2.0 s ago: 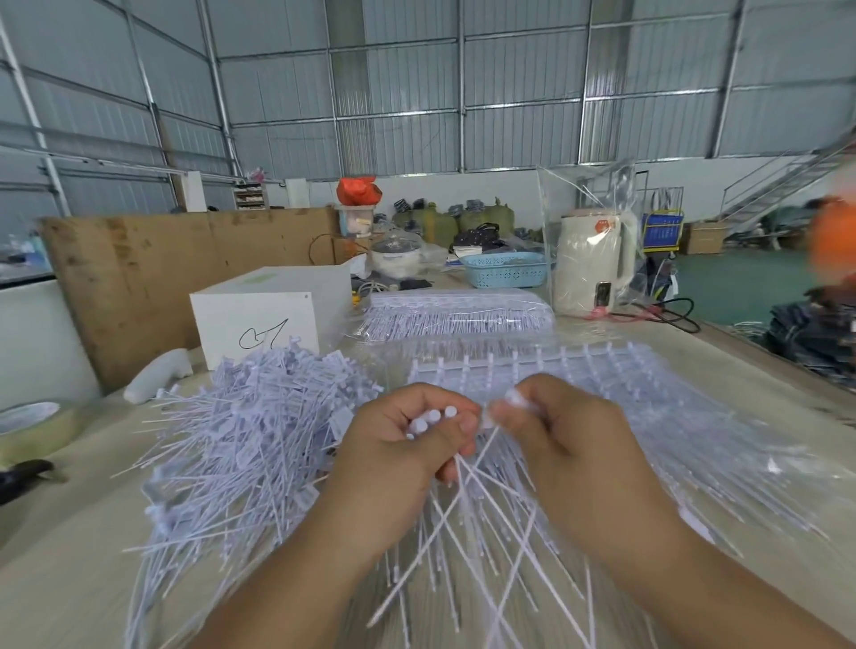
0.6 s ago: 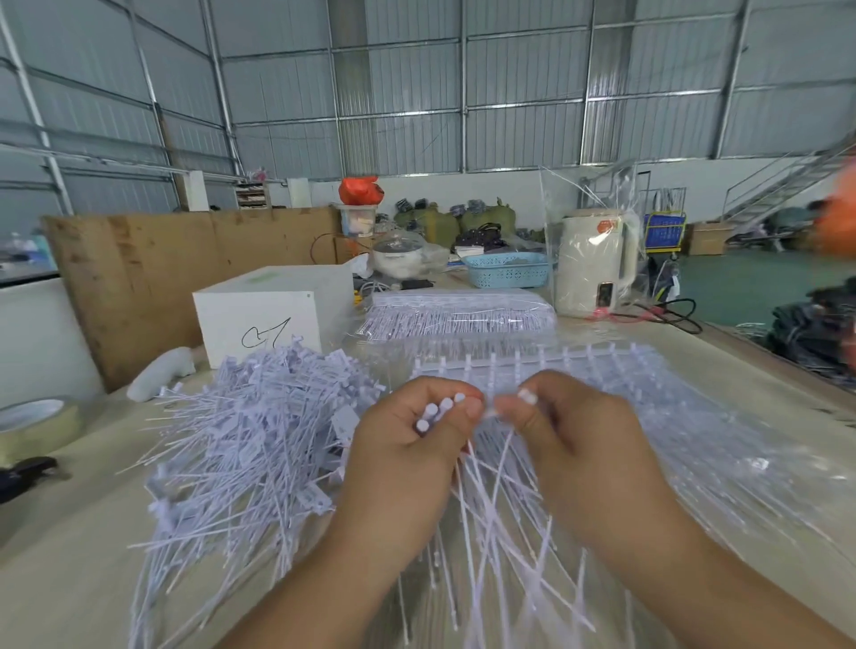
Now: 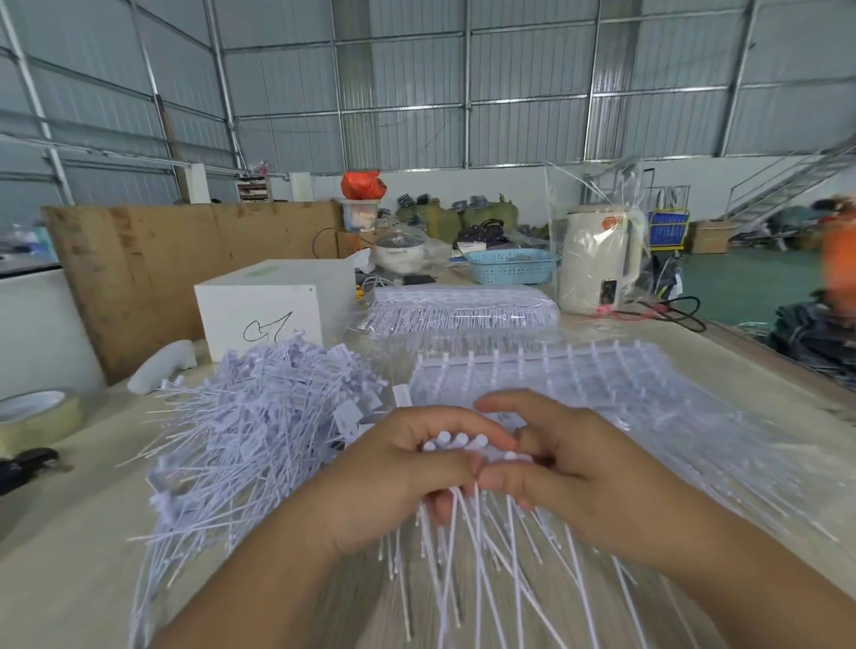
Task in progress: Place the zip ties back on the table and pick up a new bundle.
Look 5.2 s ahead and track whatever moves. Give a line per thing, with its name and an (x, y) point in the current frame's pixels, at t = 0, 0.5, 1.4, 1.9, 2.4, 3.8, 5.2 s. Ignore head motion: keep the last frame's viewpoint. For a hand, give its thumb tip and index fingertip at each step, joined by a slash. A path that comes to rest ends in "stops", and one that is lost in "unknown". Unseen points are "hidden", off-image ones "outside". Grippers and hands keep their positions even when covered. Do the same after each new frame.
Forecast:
bundle of white zip ties: (468, 468) (471, 497) (459, 437) (431, 410) (459, 460) (459, 434) (460, 503)
left hand: (488, 466)/(520, 455) (487, 496)/(541, 484) (477, 415)/(487, 409) (460, 381)/(456, 376) (498, 457)/(515, 444) (483, 404)/(493, 390) (478, 532)/(510, 503)
right hand: (478, 484)/(465, 415) (469, 529)/(455, 390) (488, 420)/(529, 446) (590, 332)/(606, 393) (471, 484)/(469, 393) (497, 395)/(511, 427) (461, 548)/(461, 469)

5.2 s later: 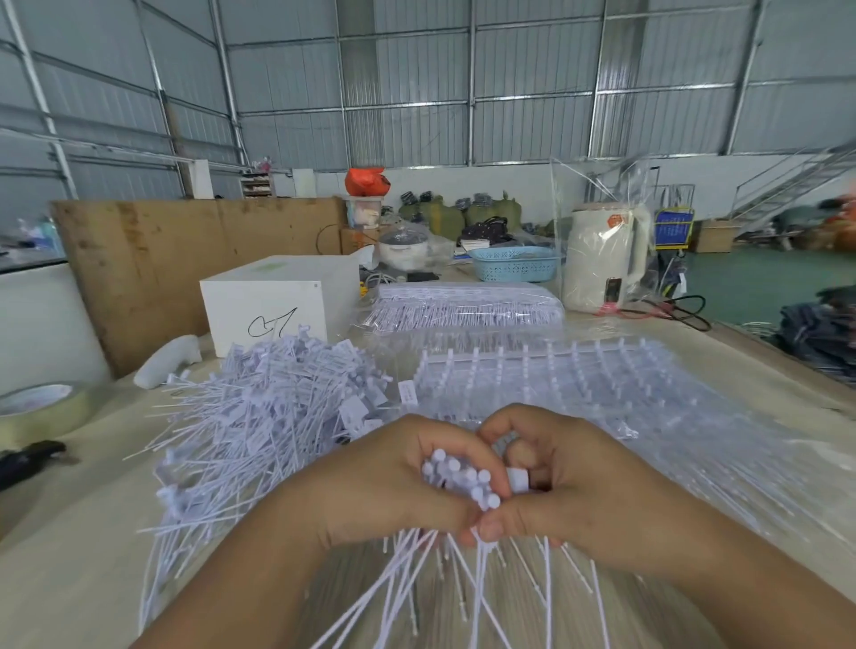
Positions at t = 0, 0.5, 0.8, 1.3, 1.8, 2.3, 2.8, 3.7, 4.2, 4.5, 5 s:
bundle of white zip ties: (468, 498) (457, 460) (457, 432) (432, 421) (466, 446) (473, 443) (456, 439) (461, 424) (459, 433) (460, 430) (478, 441)
left hand: (485, 526)/(518, 498) (472, 469)/(485, 456) (488, 431)/(474, 417) (465, 403)/(457, 394) (508, 454)/(502, 433) (508, 450)/(503, 411) (492, 443)/(481, 408) (471, 396)/(463, 385) (488, 419)/(483, 406) (512, 422)/(484, 392) (514, 489)/(499, 377)
right hand: (469, 542)/(469, 464) (500, 466)/(537, 482) (497, 430)/(529, 457) (517, 412)/(516, 402) (497, 456)/(493, 446) (486, 466)/(477, 405) (512, 439)/(550, 469) (491, 404)/(490, 428) (488, 420)/(498, 447) (489, 410)/(500, 433) (485, 425)/(486, 407)

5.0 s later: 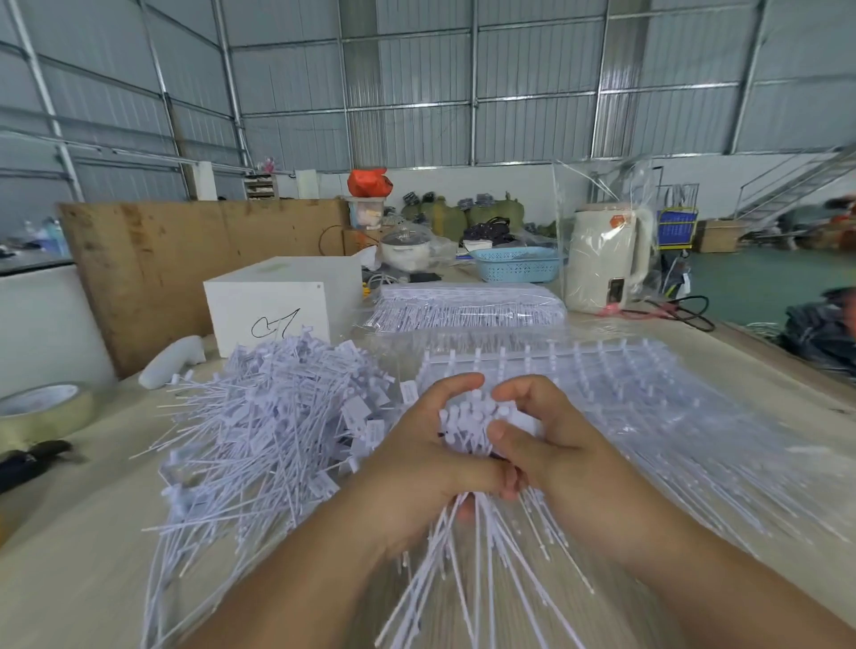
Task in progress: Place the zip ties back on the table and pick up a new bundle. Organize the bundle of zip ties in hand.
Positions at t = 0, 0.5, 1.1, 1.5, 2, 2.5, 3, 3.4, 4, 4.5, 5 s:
bundle of white zip ties: (479, 442) (485, 435) (533, 422) (526, 410) (400, 327) (264, 321) hidden hidden hidden hidden hidden
clear plastic bag of zip tie strips: (602, 404) (602, 404) (602, 404) (602, 404) (602, 404) (602, 404) (602, 404) (586, 405) (581, 388) (584, 386) (600, 393)
left hand: (515, 489)/(501, 377) (511, 463)/(486, 317) (557, 504)/(541, 428) (504, 471)/(521, 463) (406, 366)/(417, 388) (282, 352)/(281, 376) (356, 398)/(326, 365) (387, 405)/(395, 417) (399, 377)/(407, 400) (418, 415)/(454, 396) (436, 429)/(462, 397)
right hand: (486, 426)/(488, 407) (473, 458)/(480, 432) (511, 399)/(519, 388) (507, 385)/(518, 378) (470, 460)/(484, 411) (471, 504)/(489, 508) (445, 500)/(466, 479) (524, 509)/(494, 491) (454, 450)/(451, 459) (459, 435)/(443, 427) (469, 431)/(453, 425)

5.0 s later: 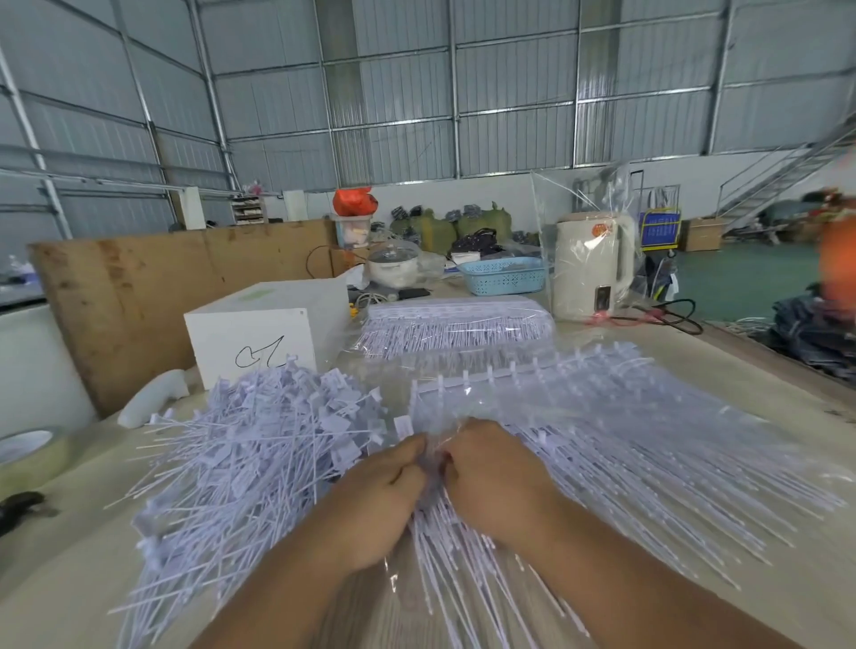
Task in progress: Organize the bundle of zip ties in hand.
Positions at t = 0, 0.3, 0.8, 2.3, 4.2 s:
strip of white zip ties: hidden hidden (476, 550) (485, 538) (495, 471)
clear plastic bag of zip tie strips: (582, 423) (586, 431) (592, 439) (615, 436) (634, 432)
left hand: (422, 460)/(448, 424) (421, 464)/(441, 487) (425, 466)/(431, 432) (461, 475)/(473, 431) (409, 420)/(422, 411)
right hand: (457, 459)/(441, 453) (461, 469)/(444, 480) (466, 491)/(456, 508) (548, 485)/(514, 494) (497, 456)/(513, 453)

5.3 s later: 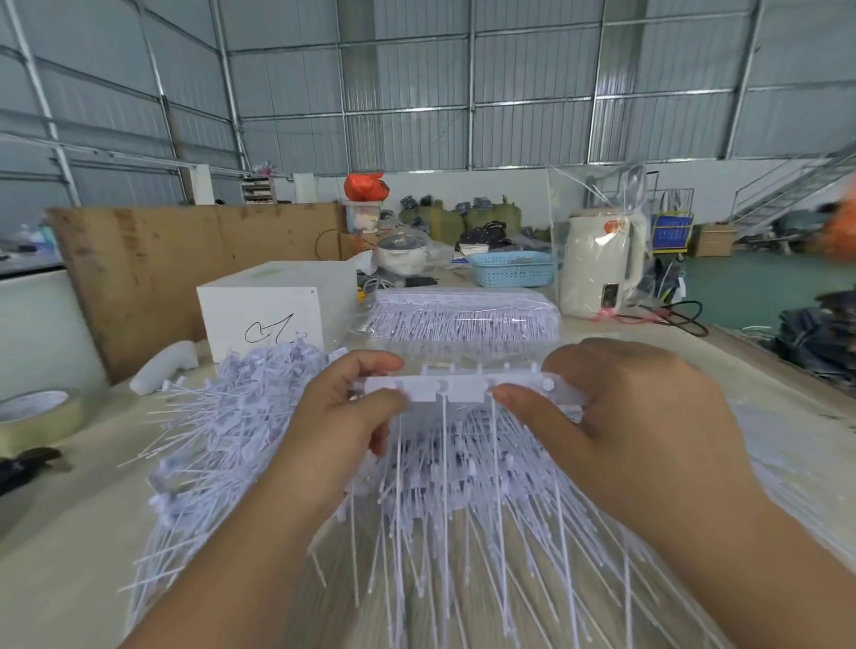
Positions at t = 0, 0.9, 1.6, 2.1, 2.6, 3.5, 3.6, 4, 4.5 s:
strip of white zip ties: (488, 396) (490, 368) (479, 378) (503, 420) (488, 445) (474, 437) (474, 437) (477, 488) (487, 467)
left hand: (397, 395)/(409, 372) (296, 377)/(301, 352) (362, 390)/(372, 381) (423, 410)/(435, 408) (457, 411)/(438, 463) (462, 413)/(474, 422) (460, 419)/(464, 432) (477, 447)/(500, 458) (492, 485)/(491, 470)
right hand: (509, 386)/(563, 413) (527, 366)/(557, 365) (551, 392)/(500, 349) (524, 414)/(510, 427) (452, 439)/(460, 444) (460, 433)/(456, 375) (461, 439)/(454, 374) (455, 450)/(452, 369) (477, 471)/(533, 487)

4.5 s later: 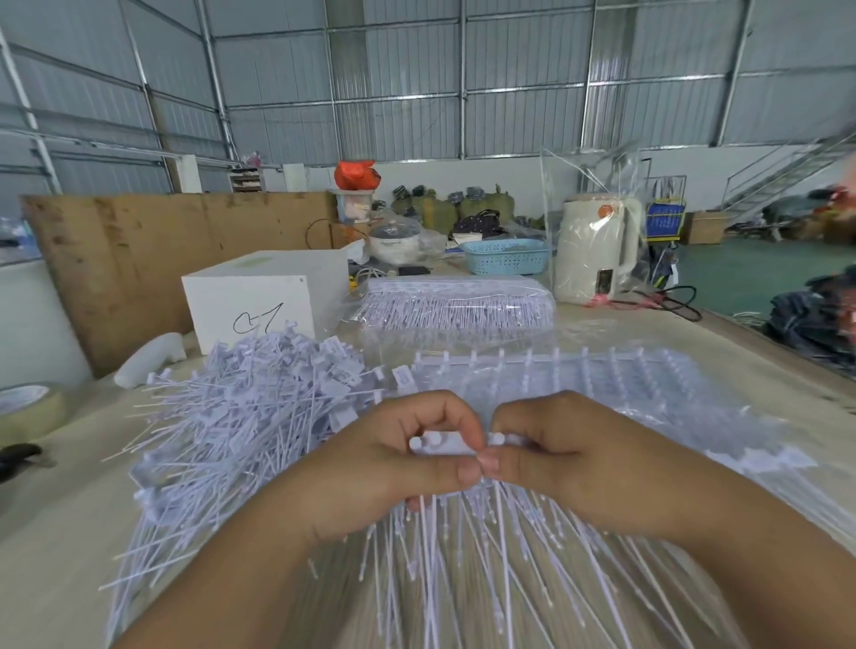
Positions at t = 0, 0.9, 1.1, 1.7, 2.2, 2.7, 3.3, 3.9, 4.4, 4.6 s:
strip of white zip ties: (481, 452) (477, 404) (485, 389) (461, 472) (471, 421) (452, 420) (454, 464) (457, 401) (428, 399) (445, 422)
left hand: (487, 470)/(486, 455) (447, 349)/(441, 427) (442, 345)/(430, 419) (478, 416)/(505, 463) (495, 459)/(449, 442) (467, 438)/(443, 425) (485, 495)/(519, 469) (468, 392)/(457, 396) (394, 356)/(378, 356) (463, 436)/(486, 393)
right hand: (471, 457)/(529, 472) (485, 364)/(523, 414) (506, 366)/(515, 388) (457, 474)/(444, 407) (467, 417)/(525, 436) (479, 402)/(488, 389) (452, 491)/(434, 363) (479, 393)/(499, 415) (512, 337)/(519, 375) (459, 425)/(450, 380)

